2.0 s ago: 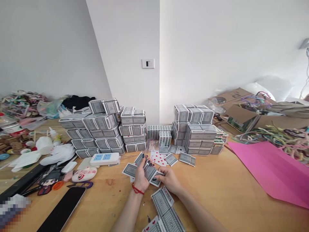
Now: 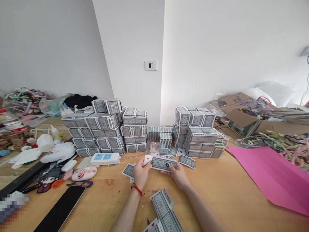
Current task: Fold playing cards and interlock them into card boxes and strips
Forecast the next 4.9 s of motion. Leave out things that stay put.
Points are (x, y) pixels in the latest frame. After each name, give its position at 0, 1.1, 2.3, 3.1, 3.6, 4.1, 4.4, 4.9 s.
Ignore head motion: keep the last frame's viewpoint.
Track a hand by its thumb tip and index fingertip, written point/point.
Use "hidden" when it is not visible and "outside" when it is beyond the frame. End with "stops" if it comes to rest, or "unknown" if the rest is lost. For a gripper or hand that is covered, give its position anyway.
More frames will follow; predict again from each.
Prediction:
interlocked playing card strip: (160, 163) (164, 165) (164, 167) (163, 166) (163, 168) (167, 163) (166, 164) (166, 166)
left hand: (151, 163)/(150, 157) (154, 162)/(157, 160) (156, 164)/(156, 160) (155, 163)/(154, 166) (153, 163)/(153, 167) (155, 165)/(156, 171) (157, 166)/(155, 173) (157, 165)/(157, 174)
right hand: (168, 164)/(166, 159) (168, 165)/(166, 162) (165, 166)/(164, 161) (160, 169)/(161, 163) (160, 172)/(160, 165) (165, 166)/(165, 160) (165, 167)/(165, 162) (164, 167)/(165, 165)

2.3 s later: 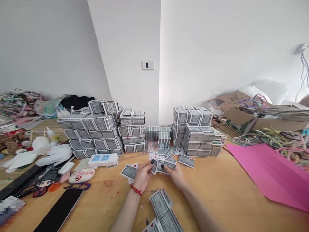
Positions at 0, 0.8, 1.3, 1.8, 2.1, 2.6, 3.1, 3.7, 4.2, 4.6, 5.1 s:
interlocked playing card strip: (163, 166) (162, 166) (162, 168) (165, 163) (165, 164) (165, 165) (161, 164) (163, 162) (155, 160) (149, 159) (145, 159)
left hand: (154, 164)/(155, 160) (153, 163)/(152, 166) (152, 163)/(152, 167) (154, 165)/(155, 171) (155, 166)/(154, 173) (155, 165)/(156, 174) (156, 166)/(152, 156) (154, 163)/(158, 162) (151, 164)/(155, 159) (147, 161)/(148, 156) (147, 159)/(147, 158)
right hand: (163, 166)/(162, 160) (159, 169)/(159, 163) (158, 172)/(159, 165) (163, 166)/(163, 160) (163, 167)/(164, 162) (163, 167)/(164, 165) (164, 165)/(166, 163) (170, 160)/(172, 153) (169, 163)/(170, 154) (171, 164)/(172, 154) (170, 160)/(173, 159)

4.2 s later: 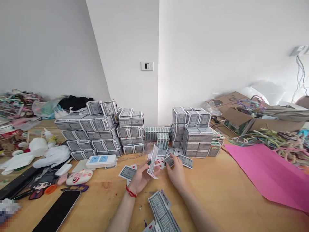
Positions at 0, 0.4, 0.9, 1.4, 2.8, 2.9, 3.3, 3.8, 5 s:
interlocked playing card strip: (153, 161) (148, 160) (144, 160) (146, 161) stops
folded gray-backed playing card: (168, 160) (168, 161) (166, 160) (166, 158) (163, 160) (164, 160) (163, 161) (163, 161) (160, 167)
left hand: (150, 165)/(153, 160) (145, 162)/(146, 157) (146, 160)/(146, 159) (146, 161)/(147, 159) (145, 160)/(147, 159) (145, 160)/(147, 159) (145, 160)/(146, 159) (147, 161)/(148, 159) (152, 163)/(151, 159)
right hand: (167, 164)/(169, 155) (169, 165)/(171, 155) (169, 161)/(172, 160) (169, 162)/(171, 154) (167, 164)/(170, 161) (167, 164)/(169, 161) (167, 164)/(169, 161) stops

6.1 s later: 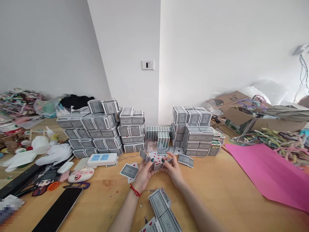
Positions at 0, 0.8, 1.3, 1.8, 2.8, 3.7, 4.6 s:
interlocked playing card strip: (147, 159) (147, 158) (147, 158) (147, 158) (139, 163) stops
folded gray-backed playing card: (160, 166) (162, 164) (163, 164) (164, 166) (153, 168) (155, 168) (153, 171)
left hand: (152, 162)/(152, 157) (152, 161)/(151, 157) (153, 162)/(151, 157) (154, 163)/(153, 159) (144, 161)/(140, 155) (145, 163)/(141, 156) (147, 164)/(144, 157)
right hand: (165, 161)/(167, 154) (164, 163)/(166, 161) (157, 172)/(169, 158) (158, 170)/(168, 159) (159, 167)/(158, 162) (156, 173)/(154, 163) (153, 176)/(151, 166)

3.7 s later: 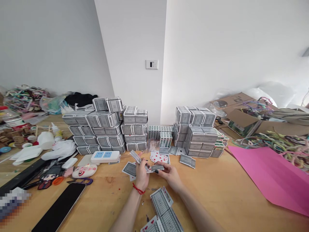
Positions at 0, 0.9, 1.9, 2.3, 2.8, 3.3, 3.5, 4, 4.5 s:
interlocked playing card strip: (139, 159) (141, 160) (147, 157) (142, 156) (142, 157) (143, 158) (143, 158) (145, 159) (146, 160)
folded gray-backed playing card: (157, 168) (155, 170) (157, 158) (154, 157) (154, 157) (154, 160) stops
red hearts playing card: (163, 159) (163, 159) (163, 159) (163, 159) (164, 162) (165, 158) (166, 155) (169, 156) (171, 156)
right hand: (158, 172)/(156, 163) (156, 175)/(154, 165) (169, 160)/(169, 156) (162, 170)/(162, 159) (165, 169)/(166, 157) (169, 161)/(169, 162) (172, 158)/(169, 161) (173, 159)/(173, 154) (172, 160)/(172, 156)

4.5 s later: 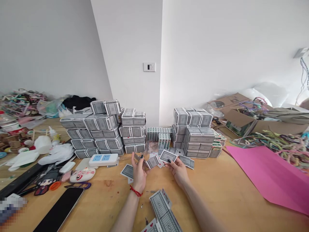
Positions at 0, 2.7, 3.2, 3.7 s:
interlocked playing card strip: (144, 162) hidden (141, 169) (141, 170)
red hearts playing card: (168, 157) (156, 169) stops
right hand: (171, 161)/(170, 158) (162, 171)/(163, 176) stops

